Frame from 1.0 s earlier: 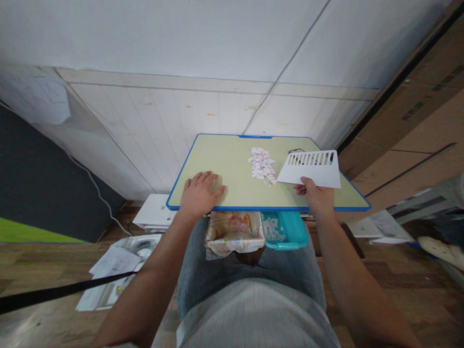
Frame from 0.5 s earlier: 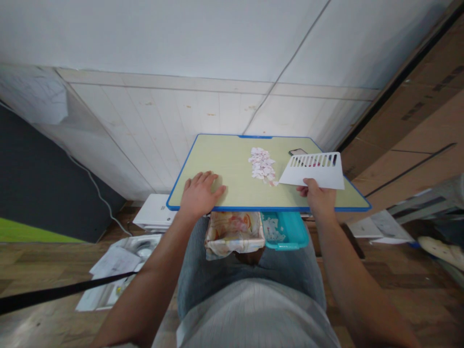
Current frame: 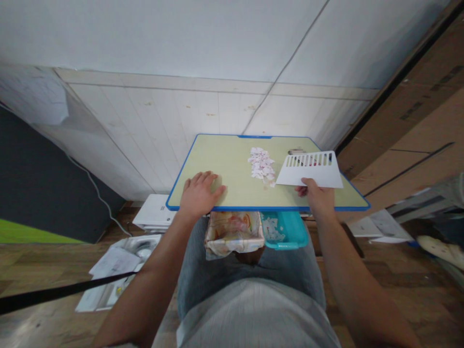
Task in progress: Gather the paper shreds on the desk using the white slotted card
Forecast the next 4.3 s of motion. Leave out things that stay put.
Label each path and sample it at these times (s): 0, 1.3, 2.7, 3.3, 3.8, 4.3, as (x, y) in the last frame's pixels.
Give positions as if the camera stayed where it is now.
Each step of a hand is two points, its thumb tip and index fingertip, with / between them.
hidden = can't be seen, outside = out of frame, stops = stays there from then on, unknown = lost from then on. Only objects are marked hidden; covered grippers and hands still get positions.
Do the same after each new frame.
white slotted card: (310, 170) (304, 176) (305, 174) (306, 170) (298, 169) (286, 180)
right hand: (300, 179)/(302, 181) (302, 185)/(307, 181) (302, 183)/(308, 181) (295, 178)/(300, 180) (286, 178)/(290, 186) (277, 189)/(285, 199)

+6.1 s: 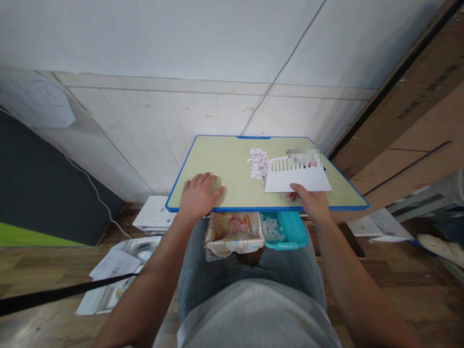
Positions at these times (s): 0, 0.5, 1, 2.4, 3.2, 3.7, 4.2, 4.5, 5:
white slotted card: (297, 175) (289, 178) (285, 181) (294, 172) (274, 141) (292, 146) (295, 150) (291, 149) (289, 148)
left hand: (220, 187)/(216, 178) (220, 187)/(216, 178) (220, 187)/(216, 178) (220, 188)/(217, 179) (228, 155)/(226, 154) (228, 162)/(230, 162) (228, 161)/(230, 164) (229, 163)/(231, 164) (229, 160)/(230, 160)
right hand: (288, 183)/(292, 190) (282, 187)/(288, 197) (277, 190)/(283, 202) (285, 180)/(290, 188) (270, 146)/(273, 148) (289, 152)/(294, 159) (286, 160)/(291, 162) (285, 158)/(289, 160) (288, 151)/(287, 155)

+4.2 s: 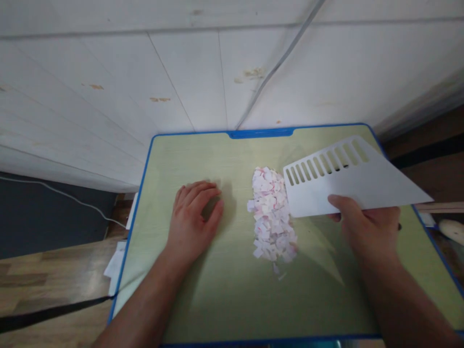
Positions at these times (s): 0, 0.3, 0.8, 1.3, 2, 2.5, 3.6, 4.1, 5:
white slotted card: (348, 180) (341, 179) (337, 176) (333, 229) (314, 258) (309, 254) (349, 271) (363, 274) (425, 344)
left hand: (217, 200)/(222, 195) (220, 200)/(224, 196) (219, 187)/(223, 179) (224, 186)/(227, 177) (223, 187)/(226, 179) (221, 187)/(223, 179) (219, 202)/(220, 189) (205, 228)/(202, 211) (210, 195)/(207, 181)
right hand: (326, 196)/(336, 203) (324, 195)/(333, 203) (332, 178)/(331, 190) (315, 242)/(309, 243) (298, 284)/(298, 270) (299, 278)/(298, 271) (344, 284)/(345, 269) (340, 286)/(342, 281) (388, 343)/(390, 330)

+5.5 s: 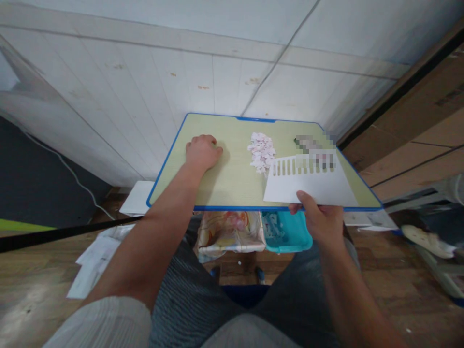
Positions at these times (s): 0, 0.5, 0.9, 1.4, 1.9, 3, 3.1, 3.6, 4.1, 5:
white slotted card: (307, 181) (291, 180) (292, 182) (287, 181) (322, 164) (316, 179) (317, 182) (321, 168) (272, 122) (270, 126)
left hand: (218, 148)/(216, 144) (223, 159)/(220, 151) (217, 195)/(218, 183) (221, 194)/(220, 180) (228, 210)/(225, 193) (240, 151)/(235, 142) (239, 148)/(233, 141) (236, 132)/(233, 124) (257, 130)/(254, 123) (240, 140)/(241, 134)
right hand: (296, 191)/(298, 200) (282, 189)/(284, 203) (282, 192)/(285, 203) (278, 191)/(282, 201) (305, 173)/(310, 174) (306, 187)/(309, 196) (308, 189)/(314, 199) (312, 176)/(316, 187) (263, 136)/(270, 143) (260, 142)/(269, 148)

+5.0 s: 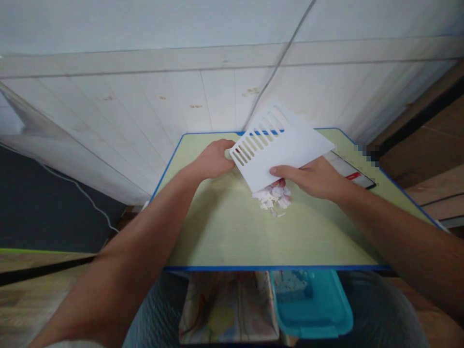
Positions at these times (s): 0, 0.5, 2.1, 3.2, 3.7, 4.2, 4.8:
white slotted card: (278, 148) (276, 164) hidden (340, 182) (335, 187) (324, 193) (324, 193)
pile of paper shreds: (273, 195) (273, 195) (273, 195) (264, 180) (263, 182) (257, 184) (258, 183)
left hand: (243, 162)/(245, 153) (238, 153)/(238, 149) (248, 159)/(243, 142) (246, 160)/(237, 150) stops
right hand: (266, 170)/(279, 175) (263, 188)/(273, 186) unknown

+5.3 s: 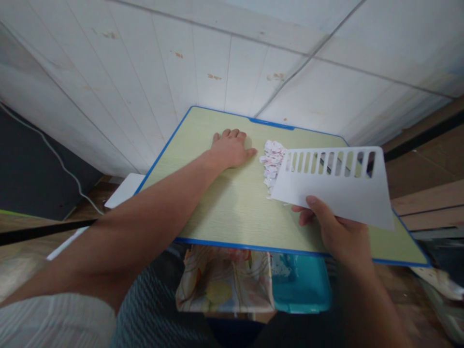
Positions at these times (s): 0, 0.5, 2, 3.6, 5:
white slotted card: (334, 185) (333, 171) (311, 185) (338, 196) hidden
right hand: (307, 195)/(303, 217) (302, 184)/(297, 205) (288, 201)/(290, 228) (324, 208)/(330, 226) unknown

